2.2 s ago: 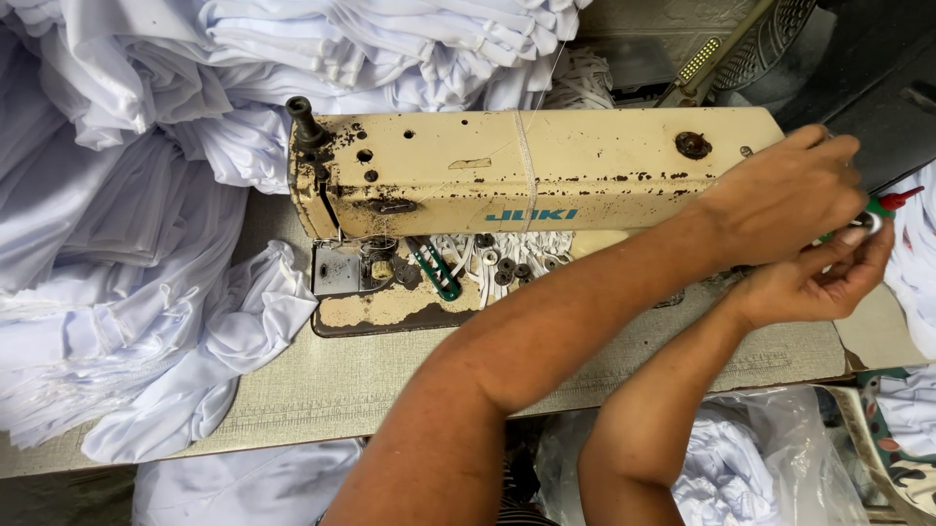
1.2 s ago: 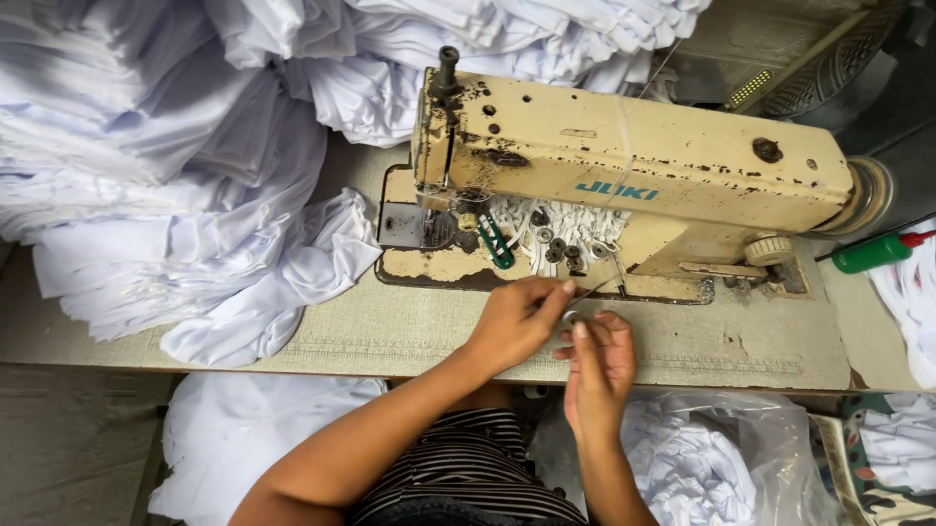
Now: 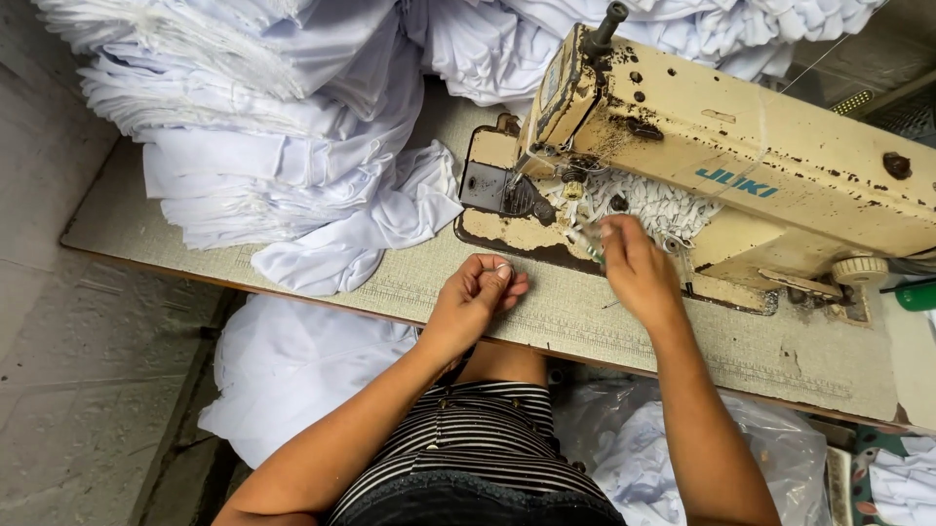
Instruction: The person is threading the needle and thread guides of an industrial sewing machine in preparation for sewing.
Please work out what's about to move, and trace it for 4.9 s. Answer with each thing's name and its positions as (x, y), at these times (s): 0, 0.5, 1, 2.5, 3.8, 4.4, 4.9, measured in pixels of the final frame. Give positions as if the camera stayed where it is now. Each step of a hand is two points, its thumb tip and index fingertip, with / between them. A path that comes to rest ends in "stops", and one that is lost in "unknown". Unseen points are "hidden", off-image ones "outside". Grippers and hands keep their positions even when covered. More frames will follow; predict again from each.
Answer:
green thread snips: (592, 244) (541, 300) (544, 283) (591, 202) stops
metal bobbin: hidden hidden hidden hidden (633, 278) (616, 300) (641, 306)
left hand: (508, 267)/(511, 266) (502, 254)/(506, 255) (499, 250)/(503, 251) (631, 232)/(644, 218) (637, 260)/(634, 278) (627, 296)/(615, 279) (644, 318)/(644, 303)
right hand: (613, 236)/(602, 229) (533, 310)/(539, 303) (539, 289)/(536, 291) (699, 301)/(702, 297) (669, 293)/(668, 291) (625, 330)/(621, 329) (618, 345)/(612, 344)

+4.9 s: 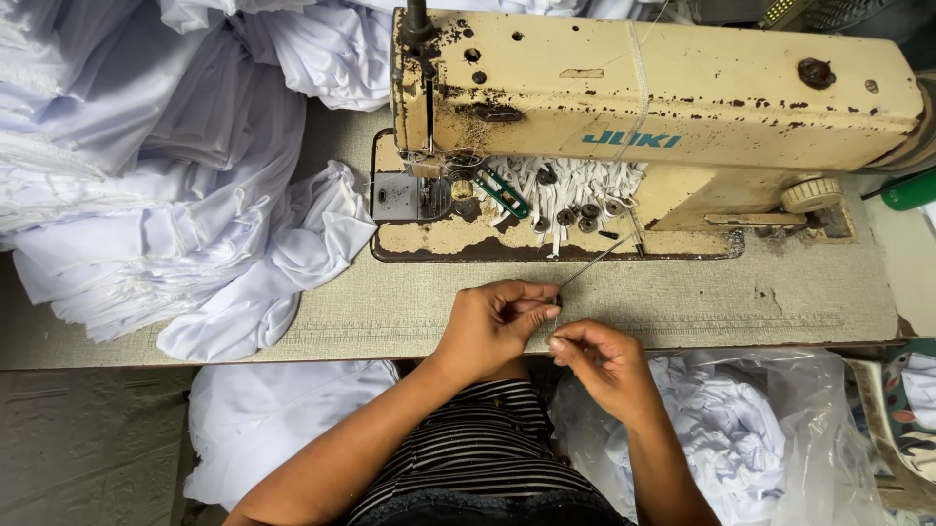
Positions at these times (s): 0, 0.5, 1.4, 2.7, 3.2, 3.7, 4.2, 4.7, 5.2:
metal bobbin: (556, 301) (567, 316) (586, 307) (717, 274) (747, 259) hidden hidden hidden hidden
thin metal rod: (589, 264) (589, 264) (589, 264) (702, 275) hidden hidden hidden hidden hidden
left hand: (560, 315)/(560, 297) (563, 327)/(569, 308) (587, 322)/(585, 299) (684, 288)/(683, 276) (735, 273)/(736, 266) outside/(935, 175) outside outside outside
right hand: (552, 342)/(547, 341) (561, 333)/(557, 338) (590, 326)/(587, 325) (709, 282)/(734, 267) (739, 266)/(762, 260) outside outside (915, 174)/(927, 171) (915, 179)/(927, 174)

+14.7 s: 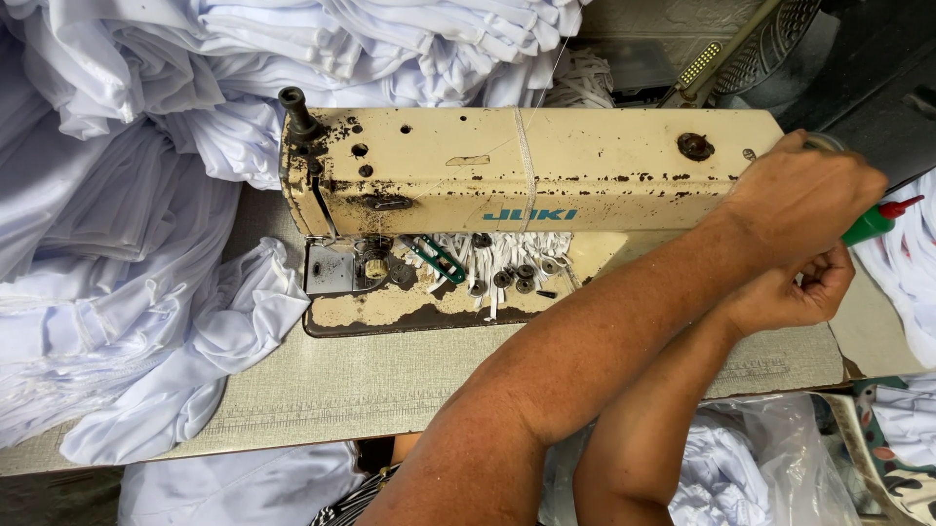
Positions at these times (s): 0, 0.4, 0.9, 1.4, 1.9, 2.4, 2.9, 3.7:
metal bobbin: hidden hidden hidden hidden hidden (866, 228) (817, 254) (383, 338)
left hand: (833, 194)/(842, 205) (836, 191)/(841, 207) (832, 190)/(840, 207) (829, 195)/(840, 210) (838, 198)/(841, 212) (850, 223)/(823, 236) (520, 329)/(537, 307) (381, 341)/(392, 332)
right hand: (810, 239)/(818, 235) (810, 237)/(818, 233) (809, 238)/(815, 234) (809, 240)/(816, 234) (814, 237)/(834, 229) (848, 248)/(878, 239) (810, 269)/(841, 257) (417, 332)/(413, 320)

